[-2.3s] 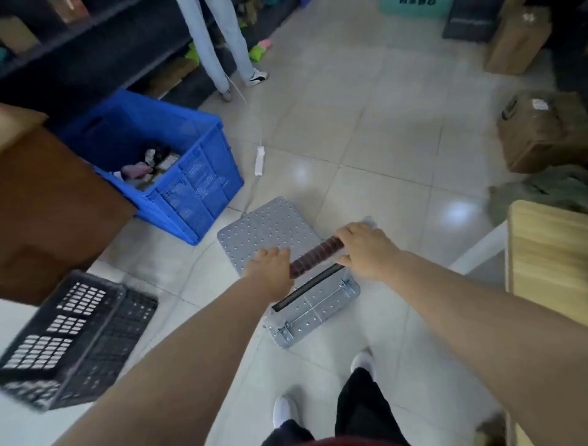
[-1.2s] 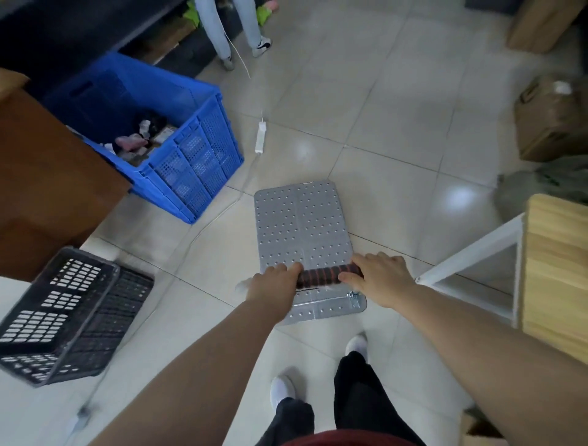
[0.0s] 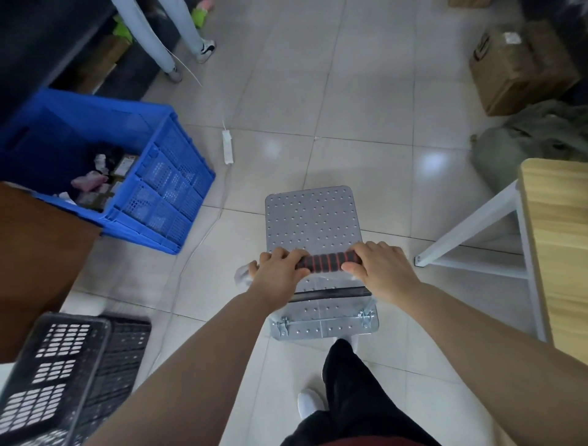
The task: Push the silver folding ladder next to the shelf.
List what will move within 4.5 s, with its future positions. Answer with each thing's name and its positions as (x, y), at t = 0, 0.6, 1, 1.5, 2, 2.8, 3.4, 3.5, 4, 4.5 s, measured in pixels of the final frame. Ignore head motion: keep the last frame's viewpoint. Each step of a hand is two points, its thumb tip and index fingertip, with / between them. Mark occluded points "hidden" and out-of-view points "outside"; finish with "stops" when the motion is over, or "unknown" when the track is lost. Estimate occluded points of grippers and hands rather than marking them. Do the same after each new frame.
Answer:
silver folding platform cart: (318, 261) (320, 213) (333, 188) (342, 153) (350, 125) (354, 82) (359, 52) (360, 48) (355, 21) (353, 1)
left hand: (306, 264)/(306, 253) (317, 179)/(317, 174) (321, 115)/(325, 114) (328, 72)/(333, 68) (350, 33)/(351, 29) outside outside outside outside outside
right hand: (344, 262)/(353, 256) (348, 176)/(358, 174) (351, 120)/(360, 123) (359, 77)/(364, 75) (378, 31)/(381, 32) outside outside outside outside outside

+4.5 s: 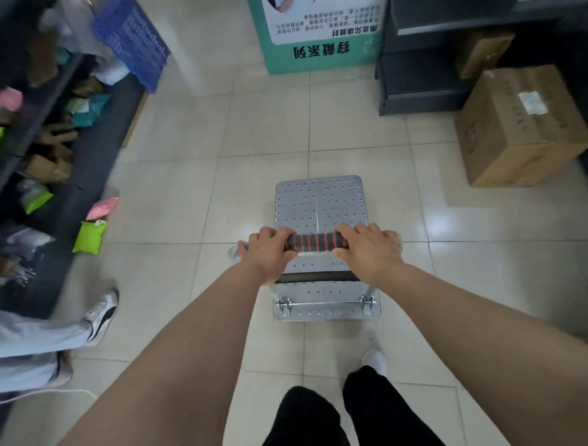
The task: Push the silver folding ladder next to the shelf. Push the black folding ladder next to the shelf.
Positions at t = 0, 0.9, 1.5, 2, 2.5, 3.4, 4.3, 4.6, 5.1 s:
silver folding platform cart: (322, 249) (315, 160) (320, 124) (320, 107) (308, 110) (308, 110) hidden hidden hidden
left hand: (293, 248)/(293, 234) (289, 87)/(287, 84) (316, 35)/(313, 34) (311, 30)/(310, 14) (282, 42)/(281, 42) (256, 184)/(239, 193) outside unknown
right hand: (335, 246)/(339, 236) (317, 82)/(319, 75) (343, 28)/(344, 11) (336, 15)/(342, 1) (313, 28)/(317, 29) (266, 153)/(251, 156) outside unknown

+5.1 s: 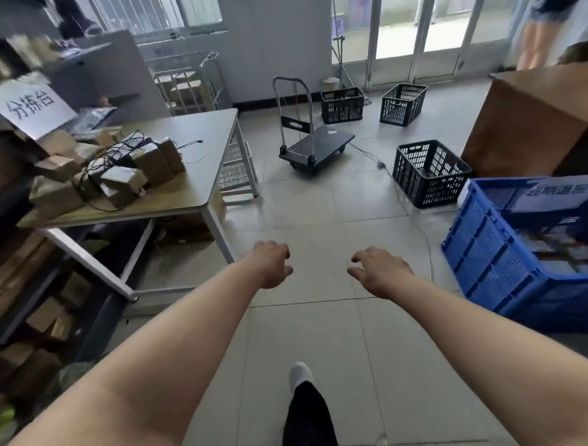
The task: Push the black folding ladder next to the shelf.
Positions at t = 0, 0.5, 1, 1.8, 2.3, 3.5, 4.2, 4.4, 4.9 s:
left hand: (292, 267)/(285, 253) (276, 164)/(272, 162) (282, 117)/(277, 117) (272, 84)/(269, 84) (277, 78)/(277, 75) (276, 78)/(280, 78) (278, 73)/(281, 73) stops
right hand: (348, 264)/(353, 256) (310, 151)/(315, 151) (311, 106)/(314, 108) (293, 79)/(296, 82) (294, 79)/(298, 77) (284, 77)/(286, 77) (284, 72)/(288, 72) (284, 72)/(287, 72) (274, 71)/(279, 72)

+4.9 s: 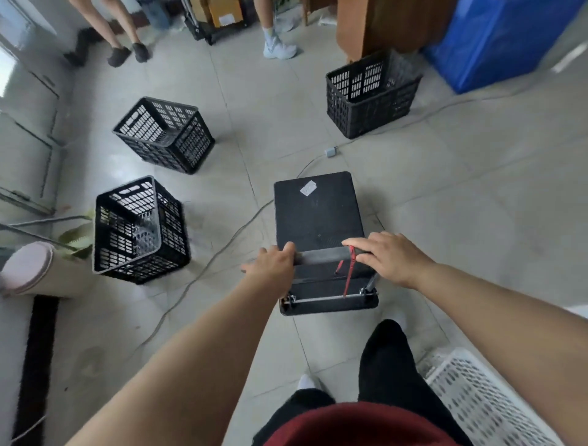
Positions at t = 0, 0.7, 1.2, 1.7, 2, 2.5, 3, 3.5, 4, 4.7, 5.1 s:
black folding platform cart: (322, 243) (377, 244) (410, 231) (446, 213) (456, 208) (496, 183) (530, 167) (579, 150) outside outside outside
left hand: (286, 269)/(288, 256) (374, 250)/(371, 238) (404, 197)/(413, 185) (457, 142)/(469, 139) (479, 121)/(493, 121) (546, 81)/(559, 82) outside outside outside outside outside
right hand: (357, 252)/(344, 239) (446, 258)/(439, 250) (484, 217)/(479, 214) (513, 172)/(511, 171) (533, 162)/(538, 146) outside outside outside outside outside outside

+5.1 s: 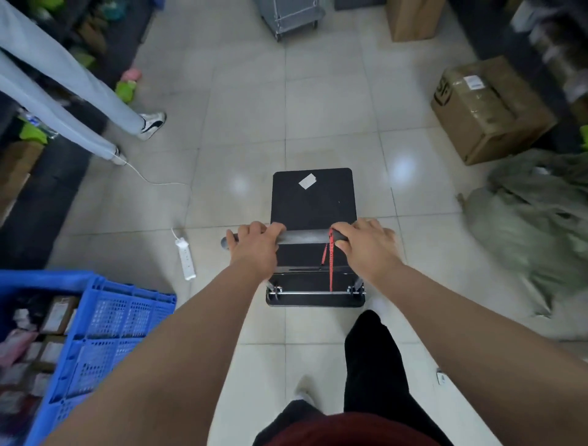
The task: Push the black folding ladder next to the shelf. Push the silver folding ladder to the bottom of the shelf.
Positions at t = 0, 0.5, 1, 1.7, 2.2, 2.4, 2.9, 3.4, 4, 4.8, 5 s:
black folding platform cart: (314, 238) (329, 147) (297, 83) (293, 19) outside outside outside outside (272, 142) stops
left hand: (268, 244)/(281, 229) (307, 152)/(307, 152) (284, 85)/(282, 91) (278, 22)/(277, 28) outside outside outside outside outside outside outside
right hand: (341, 238)/(335, 227) (355, 147)/(350, 142) (324, 83)/(320, 81) (314, 16)/(310, 16) outside outside outside outside outside outside outside

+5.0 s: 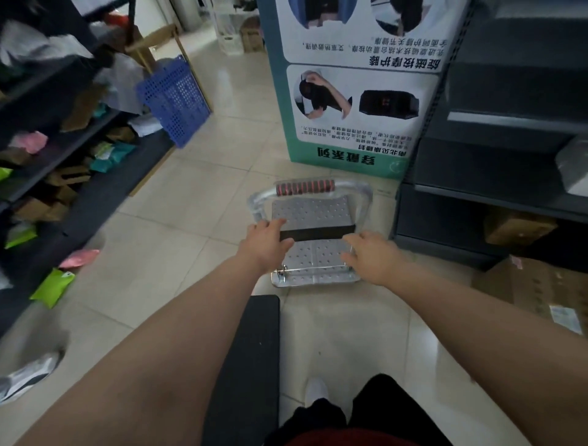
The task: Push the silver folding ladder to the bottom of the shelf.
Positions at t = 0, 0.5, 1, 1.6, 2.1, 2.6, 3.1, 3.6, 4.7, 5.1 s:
silver folding platform cart: (313, 237) (313, 227) (313, 226) (314, 223) (334, 221) (351, 214) (358, 191) (358, 180) (360, 194) (360, 194)
left hand: (290, 238)/(281, 218) (284, 184)/(275, 170) (287, 197)/(287, 190) (286, 202)/(289, 194) (314, 190)/(316, 185) (327, 167)/(332, 164) (334, 146)/(338, 142) (338, 140)/(339, 138) (281, 190)/(275, 183) (258, 279)/(246, 268)
right hand: (345, 251)/(348, 240) (334, 180)/(335, 170) (340, 188)/(343, 189) (341, 192)/(346, 193) (367, 187)/(369, 189) (382, 169)/(386, 172) (389, 147)/(392, 150) (388, 145)/(390, 144) (329, 190)/(334, 185) (303, 260)/(304, 248)

